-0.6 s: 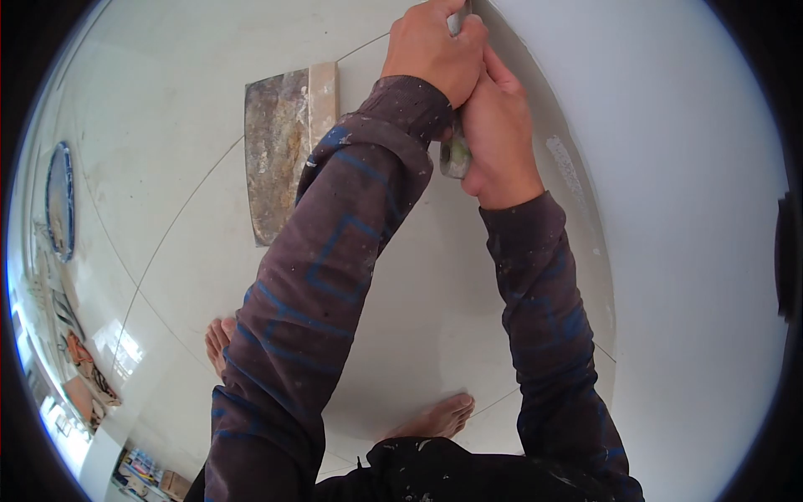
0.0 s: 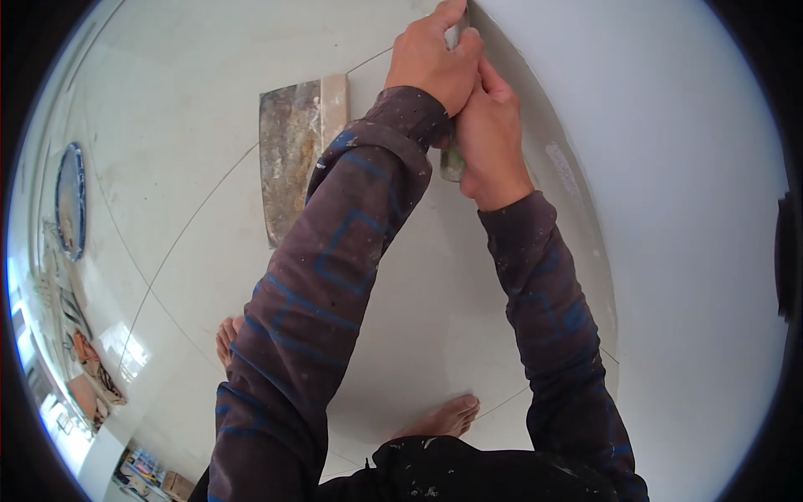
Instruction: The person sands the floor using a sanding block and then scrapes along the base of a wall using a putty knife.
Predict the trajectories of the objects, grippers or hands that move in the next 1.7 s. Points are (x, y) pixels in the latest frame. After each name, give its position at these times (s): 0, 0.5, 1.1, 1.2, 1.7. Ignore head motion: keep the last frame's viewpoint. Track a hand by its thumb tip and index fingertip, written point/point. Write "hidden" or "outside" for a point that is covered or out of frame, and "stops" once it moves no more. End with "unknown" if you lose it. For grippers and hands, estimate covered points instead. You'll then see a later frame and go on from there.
putty knife with pale green handle: (453, 128) (460, 113) (461, 225) (475, 269) (503, 337)
left hand: (476, 40)/(456, 6) (484, 22)/outside (447, 138)/(431, 120) (438, 197)/(423, 182) (318, 1)/(350, 15)
right hand: (471, 53)/(443, 44) (476, 48)/(449, 38) (496, 229)/(444, 187) (514, 287)/(458, 245) (516, 366)/(480, 330)

